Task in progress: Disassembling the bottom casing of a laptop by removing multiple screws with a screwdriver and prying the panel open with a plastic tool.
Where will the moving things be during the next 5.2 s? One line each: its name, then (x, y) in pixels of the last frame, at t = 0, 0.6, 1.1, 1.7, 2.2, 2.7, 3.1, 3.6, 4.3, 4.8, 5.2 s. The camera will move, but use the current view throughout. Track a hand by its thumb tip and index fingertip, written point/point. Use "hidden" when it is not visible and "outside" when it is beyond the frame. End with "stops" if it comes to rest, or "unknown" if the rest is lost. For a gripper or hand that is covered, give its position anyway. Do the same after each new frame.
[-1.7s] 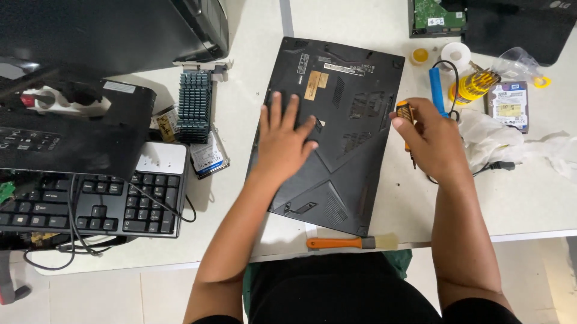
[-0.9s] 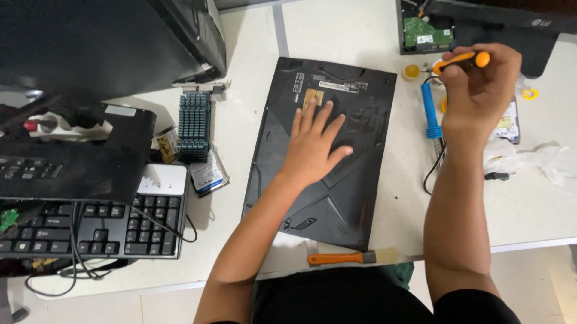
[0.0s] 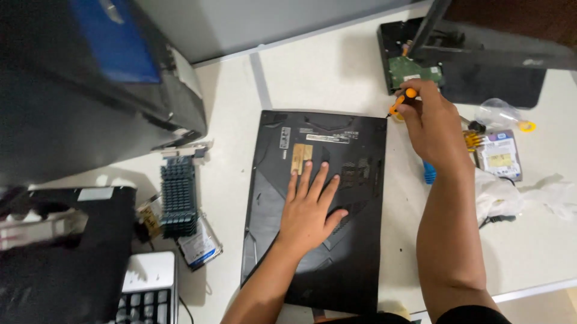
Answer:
orange and black screwdriver: (399, 103) (403, 105) (395, 109) (377, 215) (382, 237) (382, 194) (384, 189) (382, 187) (412, 193) (390, 196) (393, 208)
left hand: (348, 212)/(338, 177) (349, 210)/(339, 178) (348, 210)/(338, 178) (344, 218)/(342, 196) (300, 320)/(302, 257) (305, 305)/(279, 252) (308, 300)/(288, 260) (307, 295)/(288, 258) (301, 295)/(274, 247) (295, 292)/(256, 240) (283, 298)/(244, 240)
right hand: (402, 104)/(405, 86) (405, 110)/(402, 90) (394, 116)/(396, 99) (381, 212)/(378, 184) (387, 235)/(395, 222) (389, 204)/(395, 196) (392, 199)/(397, 188) (391, 199)/(395, 189) (412, 199)/(416, 197) (395, 214)/(391, 203) (336, 282)/(327, 248)

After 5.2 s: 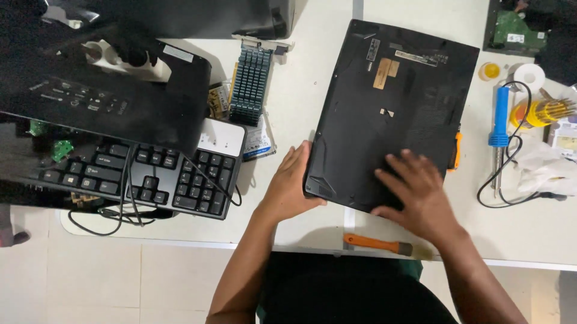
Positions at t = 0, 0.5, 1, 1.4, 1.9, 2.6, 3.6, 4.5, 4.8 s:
black laptop: (389, 121) (389, 121) (389, 121) (389, 121) (396, 122) (388, 109) (430, 113) (479, 125) (482, 123)
left hand: (325, 205)/(303, 143) (325, 204)/(306, 143) (332, 207)/(320, 147) (333, 203)/(321, 147) (334, 199)/(320, 150) (327, 203)/(289, 158) (416, 242)/(426, 210) (451, 251)/(459, 226) (456, 249)/(455, 235)
right hand: (376, 204)/(382, 170) (357, 209)/(357, 179) (398, 222)/(423, 176) (416, 194)/(446, 166) (429, 195)/(443, 171) (395, 200)/(411, 170) (405, 226)/(421, 160) (418, 251)/(455, 201) (424, 254)/(457, 210)

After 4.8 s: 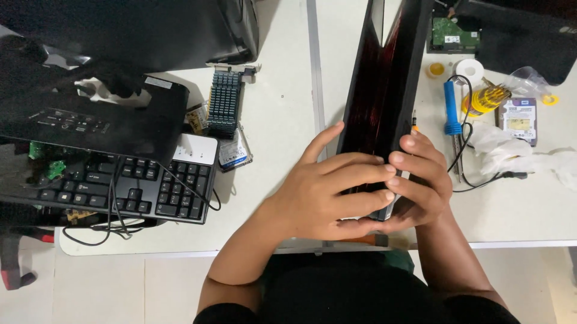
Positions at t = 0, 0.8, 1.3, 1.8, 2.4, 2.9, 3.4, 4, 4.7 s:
black laptop: (386, 101) (386, 102) (391, 97) (394, 99) (416, 103) (427, 104) (434, 88) (419, 89) (411, 109)
left hand: (389, 213)/(385, 201) (379, 214)/(377, 202) (385, 215)/(388, 211) (390, 223)/(390, 214) (427, 227)/(420, 226) (442, 234)/(439, 228) (471, 233)/(467, 222) (435, 226)/(452, 225) (421, 236)/(431, 239)
right hand: (373, 227)/(390, 180) (374, 229)/(386, 186) (382, 231)/(398, 190) (383, 232)/(400, 190) (417, 236)/(428, 189) (437, 236)/(444, 194) (473, 231)/(458, 200) (470, 213)/(444, 197) (461, 213)/(435, 199)

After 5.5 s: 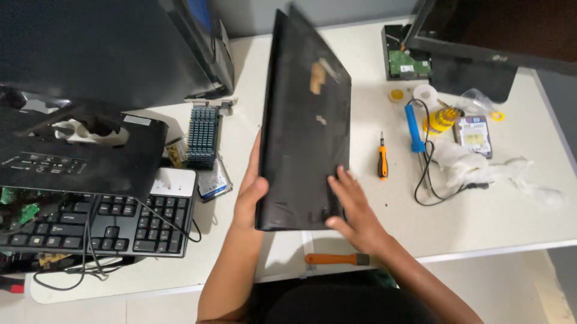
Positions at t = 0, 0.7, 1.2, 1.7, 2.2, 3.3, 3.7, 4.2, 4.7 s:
black laptop: (304, 131) (294, 141) (306, 149) stops
orange-handled paintbrush: (347, 259) (350, 248) (360, 187) (343, 189) (343, 189) (318, 174) stops
left hand: (261, 178)/(261, 129) (246, 179)/(239, 151) (263, 188)/(253, 166) (258, 178)/(256, 166) stops
right hand: (329, 218)/(336, 176) (344, 252)/(345, 247) (359, 196)/(364, 188) (340, 194)/(345, 182) (339, 195)/(345, 184) (319, 178)/(316, 166) stops

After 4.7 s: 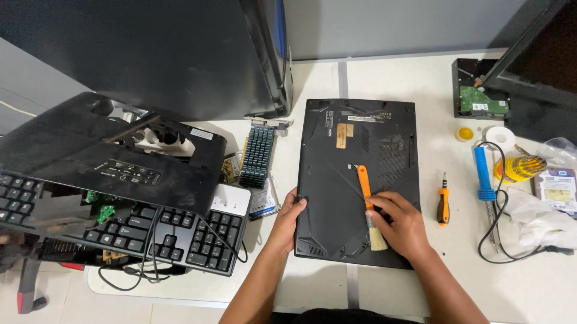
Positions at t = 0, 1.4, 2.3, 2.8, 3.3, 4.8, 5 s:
black laptop: (358, 180) (358, 180) (358, 180) (358, 180) (358, 180) (339, 106) (349, 108)
orange-handled paintbrush: (369, 207) (368, 179) (386, 192) (390, 201) (390, 201) (396, 190) (388, 220)
left hand: (303, 201)/(304, 187) (307, 189)/(350, 169) (313, 176)/(300, 157) (308, 174)/(302, 159) (308, 173)/(300, 157) (328, 189)/(303, 162) (343, 202)/(331, 174)
right hand: (368, 210)/(367, 200) (348, 184)/(372, 169) (384, 195)/(383, 171) outside (495, 176)/(492, 159) (396, 196)/(402, 195) (388, 186)/(400, 161)

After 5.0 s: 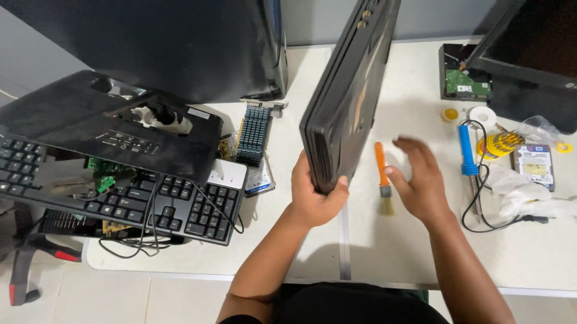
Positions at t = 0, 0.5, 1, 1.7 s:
black laptop: (347, 90) (420, 101) (424, 92) (430, 86)
left hand: (342, 178)/(330, 150) (360, 216)/(382, 147) (391, 187)/(403, 162) (374, 178)/(382, 162)
right hand: (384, 165)/(395, 142) (370, 199)/(405, 125) (378, 199)/(419, 133) (372, 191)/(399, 155)

